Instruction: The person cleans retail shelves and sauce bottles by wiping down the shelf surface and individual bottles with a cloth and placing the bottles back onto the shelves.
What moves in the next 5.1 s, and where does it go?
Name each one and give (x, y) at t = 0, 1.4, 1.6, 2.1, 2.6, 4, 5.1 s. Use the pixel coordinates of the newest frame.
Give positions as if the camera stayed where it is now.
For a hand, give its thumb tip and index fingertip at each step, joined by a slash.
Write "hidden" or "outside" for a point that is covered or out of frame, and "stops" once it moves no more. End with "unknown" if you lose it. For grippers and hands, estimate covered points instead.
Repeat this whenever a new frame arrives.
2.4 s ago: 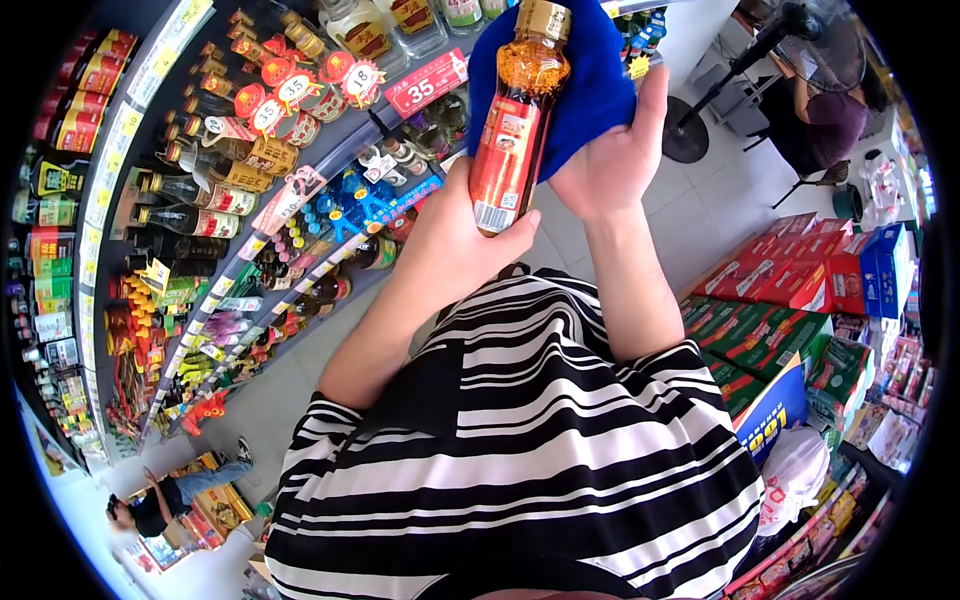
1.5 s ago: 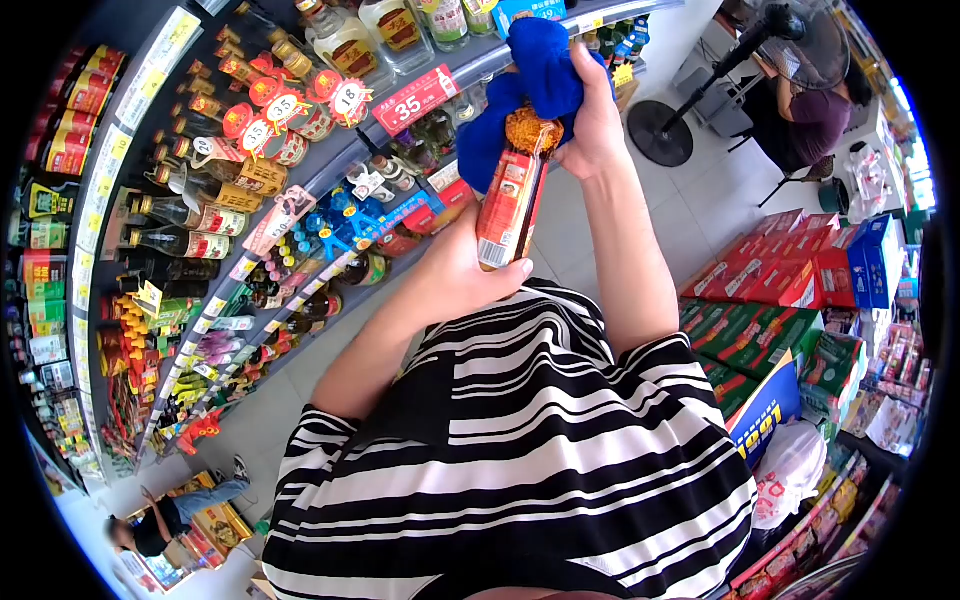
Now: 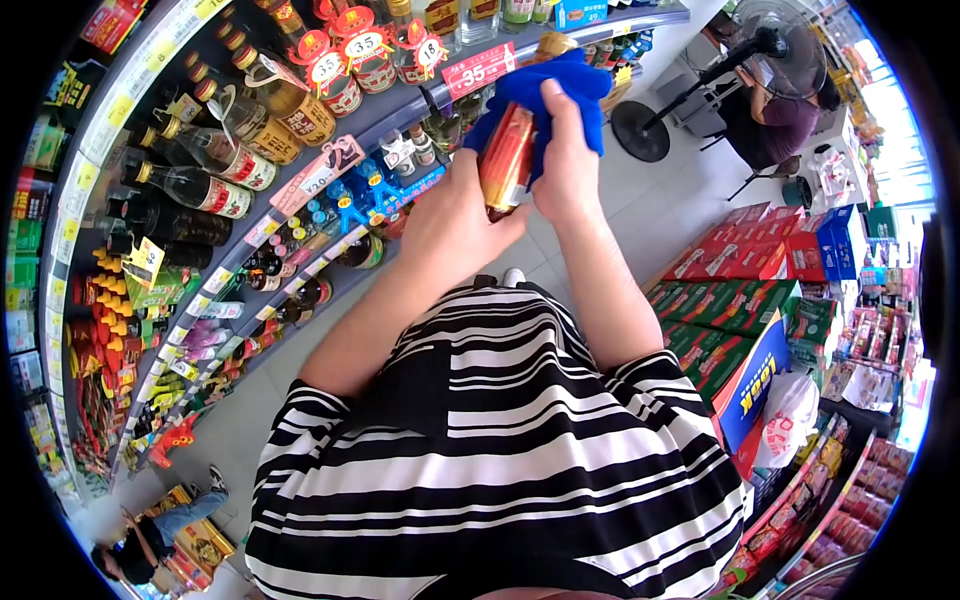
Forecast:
sauce bottle with red label and gold cap: (521, 132) (391, 220) (386, 228) (404, 232) (397, 226) (410, 240) (414, 233)
blue cloth: (552, 93) (419, 162) (408, 174) (419, 172) (411, 164) (442, 192) (448, 195)
left hand: (519, 208)/(481, 166) (385, 341)/(416, 289) (390, 354)/(410, 295) (412, 366)/(423, 296) (410, 366)/(419, 289) (419, 346)/(442, 300) (424, 344)/(443, 299)
right hand: (554, 85)/(540, 78) (460, 135)/(389, 131) (461, 145)/(378, 134) (494, 144)/(391, 124) (471, 143)/(388, 120) (430, 225)/(418, 186) (449, 219)/(434, 180)

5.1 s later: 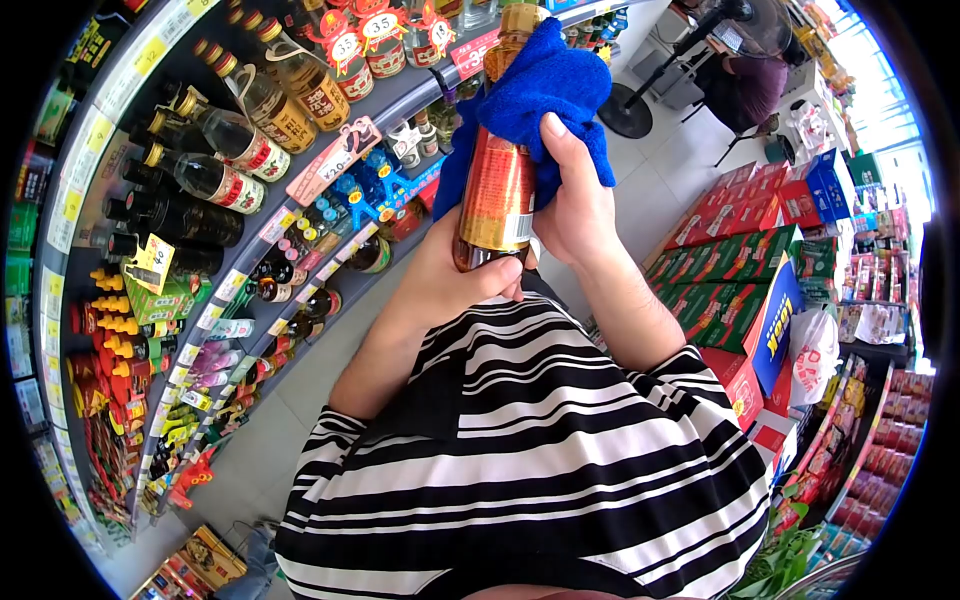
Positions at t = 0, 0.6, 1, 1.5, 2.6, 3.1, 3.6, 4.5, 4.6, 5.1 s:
sauce bottle with red label and gold cap: (502, 145) (499, 141) (499, 140) (497, 141) (497, 138) (523, 165) (531, 157) (515, 148) (516, 146) (506, 141)
blue cloth: (540, 102) (536, 96) (536, 95) (534, 96) (513, 181) (572, 98) (570, 91) (540, 115) (542, 110) (532, 133)
right hand: (549, 117)/(519, 96) (545, 112)/(514, 90) (543, 111)/(513, 90) (540, 113)/(511, 95) (484, 216)/(480, 179) (594, 90)/(553, 75) (580, 109)/(559, 84) (539, 116)/(522, 100) (559, 101)/(534, 90) (532, 156)/(508, 133)

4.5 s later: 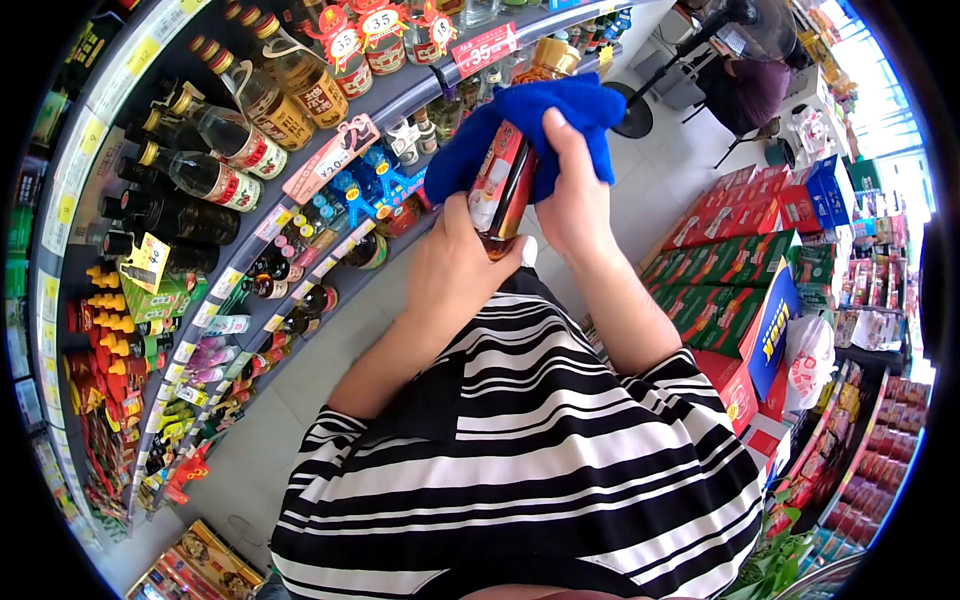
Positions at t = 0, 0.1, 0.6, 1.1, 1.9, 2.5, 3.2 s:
sauce bottle with red label and gold cap: (516, 153) (518, 151) (507, 146) (519, 156) (500, 151) (449, 162) (431, 124)
blue cloth: (543, 120) (545, 115) (534, 138) (547, 116) (522, 159) (477, 184) (493, 194)
left hand: (518, 242)/(468, 198) (524, 244)/(480, 194) (525, 246)/(508, 209) (521, 248)/(472, 205) (472, 247)/(466, 215) (453, 61)/(464, 66) (416, 34)/(426, 45)
right hand: (543, 122)/(525, 103) (563, 106)/(538, 93) (534, 162)/(510, 137) (563, 119)/(544, 94) (502, 183)/(494, 161) (464, 223)/(456, 173) (455, 226)/(450, 207)

